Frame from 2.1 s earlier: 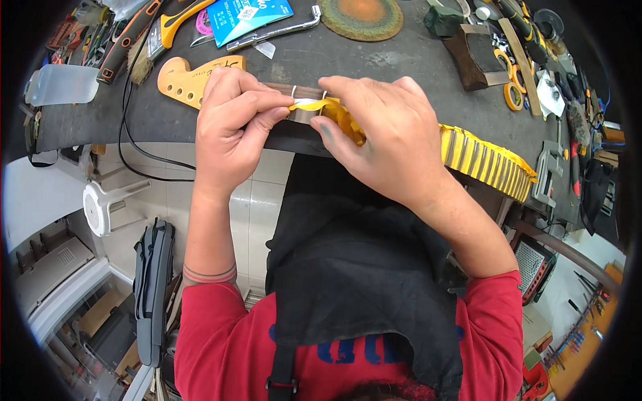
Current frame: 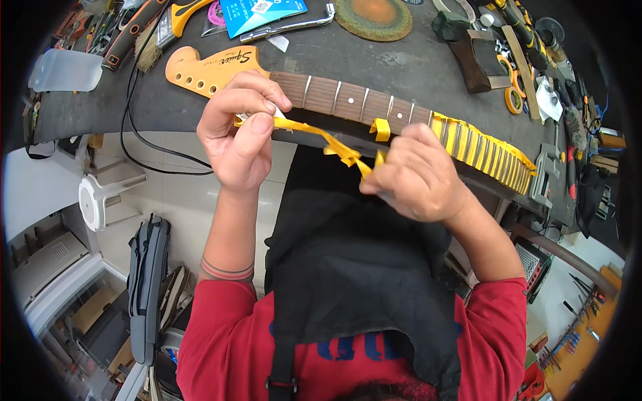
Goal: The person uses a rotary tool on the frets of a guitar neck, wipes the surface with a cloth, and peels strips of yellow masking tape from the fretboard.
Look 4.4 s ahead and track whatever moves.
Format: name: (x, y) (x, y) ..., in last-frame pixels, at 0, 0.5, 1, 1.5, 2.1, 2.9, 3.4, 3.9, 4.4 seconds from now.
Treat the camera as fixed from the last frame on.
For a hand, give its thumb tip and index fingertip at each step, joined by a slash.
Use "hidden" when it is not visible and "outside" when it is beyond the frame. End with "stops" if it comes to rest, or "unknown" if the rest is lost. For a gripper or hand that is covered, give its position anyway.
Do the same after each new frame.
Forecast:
crumpled wad of yellow masking tape: (336, 147) (367, 116) (356, 147) (425, 197) (420, 225) (318, 169) (325, 118) (355, 161) hidden
wide yellow tape strip: hidden hidden hidden (445, 137) (445, 137) (430, 130) (437, 152) (414, 146) (400, 120)
left hand: (263, 127)/(266, 113) (255, 135)/(273, 114) (267, 125)/(286, 87) (420, 212)/(430, 216) (438, 237)/(432, 244) (350, 133)/(340, 160) (361, 101)/(360, 91) (375, 155)/(405, 133) (364, 143)/(398, 128)
right hand: (365, 186)/(377, 176) (366, 155)/(393, 108) (366, 169)/(388, 161) (447, 184)/(406, 192) (418, 225)/(402, 206) (434, 112)/(440, 109) (436, 168)/(448, 158) (418, 121)/(427, 118) (401, 96)/(406, 94)

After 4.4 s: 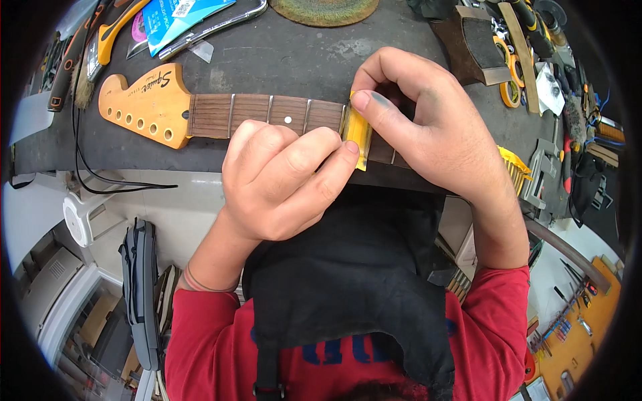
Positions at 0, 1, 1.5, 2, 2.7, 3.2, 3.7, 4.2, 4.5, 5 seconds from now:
crumpled wad of yellow masking tape: hidden hidden hidden hidden (277, 169) (267, 164) (355, 177) (394, 75) (389, 102) hidden
wide yellow tape strip: (358, 135) (356, 135) (359, 130) (356, 128) (350, 111) (387, 43) (384, 213) hidden hidden hidden
short yellow tape strip: hidden hidden hidden hidden hidden (430, 146) (430, 146) (430, 146) (431, 153) (440, 165)
left hand: (319, 159)/(355, 146) (322, 161)/(349, 149) (320, 164)/(347, 150) (317, 165)/(343, 153) (320, 169)/(326, 161) (315, 169)/(320, 155) (374, 215)/(377, 190) (438, 86)/(437, 64) (421, 123)/(410, 109) (400, 167)/(424, 157)
right hand: (361, 99)/(370, 95) (359, 108)/(368, 95) (391, 131)/(366, 125) (389, 144)/(362, 131) (370, 111)/(366, 97) (392, 39)/(400, 51) (394, 219)/(384, 187) (437, 126)/(437, 117) (442, 128)/(445, 124) (448, 142)/(455, 142)

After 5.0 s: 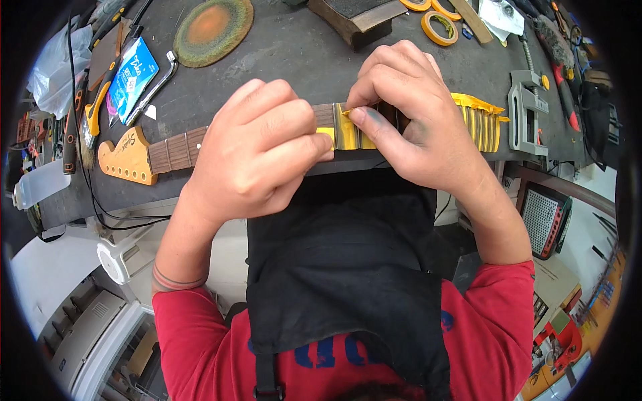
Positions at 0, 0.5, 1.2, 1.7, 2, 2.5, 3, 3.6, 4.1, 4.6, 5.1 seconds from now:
crumpled wad of yellow masking tape: hidden hidden (284, 169) (290, 146) (287, 141) (281, 147) (309, 226) (315, 234) (301, 198) (278, 164) (325, 176)
short yellow tape strip: (326, 138) (325, 165) (315, 185) hidden hidden hidden hidden hidden hidden hidden hidden
long narrow yellow tape strip: (471, 101) (471, 101) (471, 101) (349, 133) (461, 130) (447, 125) (368, 221) (347, 266) (330, 244) (319, 198) hidden
thin yellow tape sliver: hidden hidden hidden hidden (341, 122) (341, 122) (341, 122) (338, 114) (344, 183) hidden hidden
short yellow tape strip: hidden hidden hidden hidden (368, 124) (368, 124) (368, 124) (368, 124) (368, 124) (368, 125) (370, 197)
left hand: (315, 154)/(323, 137) (323, 198)/(325, 180) (312, 166)/(305, 155) (314, 146)/(308, 129) (312, 144)/(304, 128) (312, 155)/(296, 136) (333, 222)/(340, 208) (322, 245)/(321, 242) (334, 203)/(326, 161) (313, 155)/(313, 146) (362, 197)/(366, 171)
right hand: (365, 111)/(368, 108) (365, 107)/(364, 101) (359, 103)/(362, 95) (357, 151)/(366, 148) (354, 181)/(352, 179) (364, 195)/(378, 180) (381, 175)/(380, 147) (353, 122)/(356, 115) (354, 187)/(369, 173) (379, 110)/(382, 93) (381, 208)/(386, 200)

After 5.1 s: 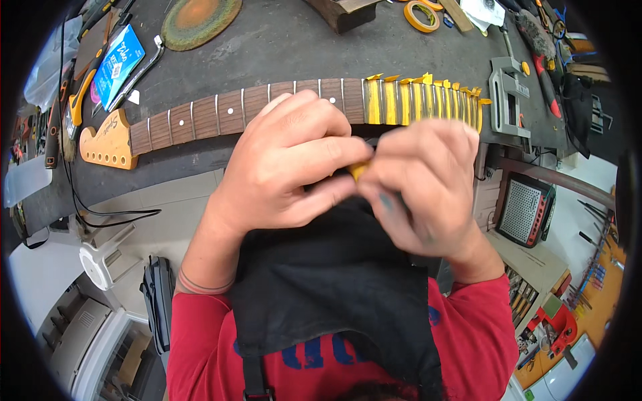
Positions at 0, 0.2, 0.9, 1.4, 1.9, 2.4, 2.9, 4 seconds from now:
crumpled wad of yellow masking tape: (312, 148) (329, 153) (322, 146) (325, 147) (325, 145) (325, 146) (328, 144) (305, 205)
short yellow tape strip: (358, 171) (355, 152) hidden hidden hidden hidden hidden hidden
short yellow tape strip: (374, 102) (374, 102) (382, 133) (375, 143) (379, 137) (386, 146) (394, 119) (351, 174)
left hand: (349, 172)/(353, 143) (336, 153)/(342, 144) (339, 146)/(333, 137) (339, 148)/(337, 139) (341, 145)/(337, 135) (344, 150)/(336, 137) (347, 147)/(337, 136) (318, 187)/(330, 175)
right hand: (369, 183)/(375, 171) (385, 106)/(386, 67) (397, 142)/(407, 137) (383, 174)/(386, 170) (388, 148)/(394, 149) (392, 155)/(406, 159) (381, 126)/(407, 107) (366, 189)/(369, 151)

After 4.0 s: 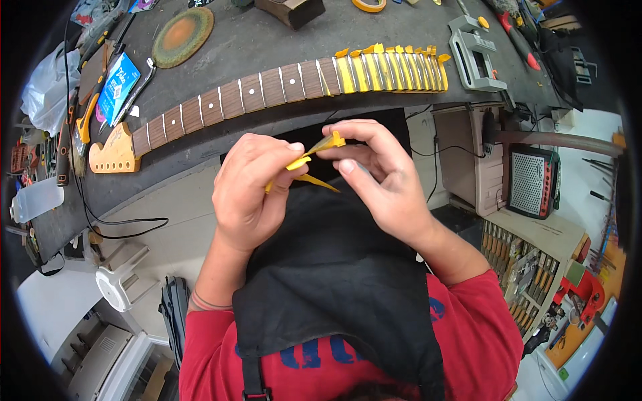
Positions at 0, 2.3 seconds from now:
crumpled wad of yellow masking tape: (281, 175) (249, 164)
long narrow yellow tape strip: (317, 181) (303, 173)
left hand: (294, 161)/(297, 142) (262, 150)/(276, 135)
right hand: (343, 160)/(340, 124) (320, 158)/(344, 166)

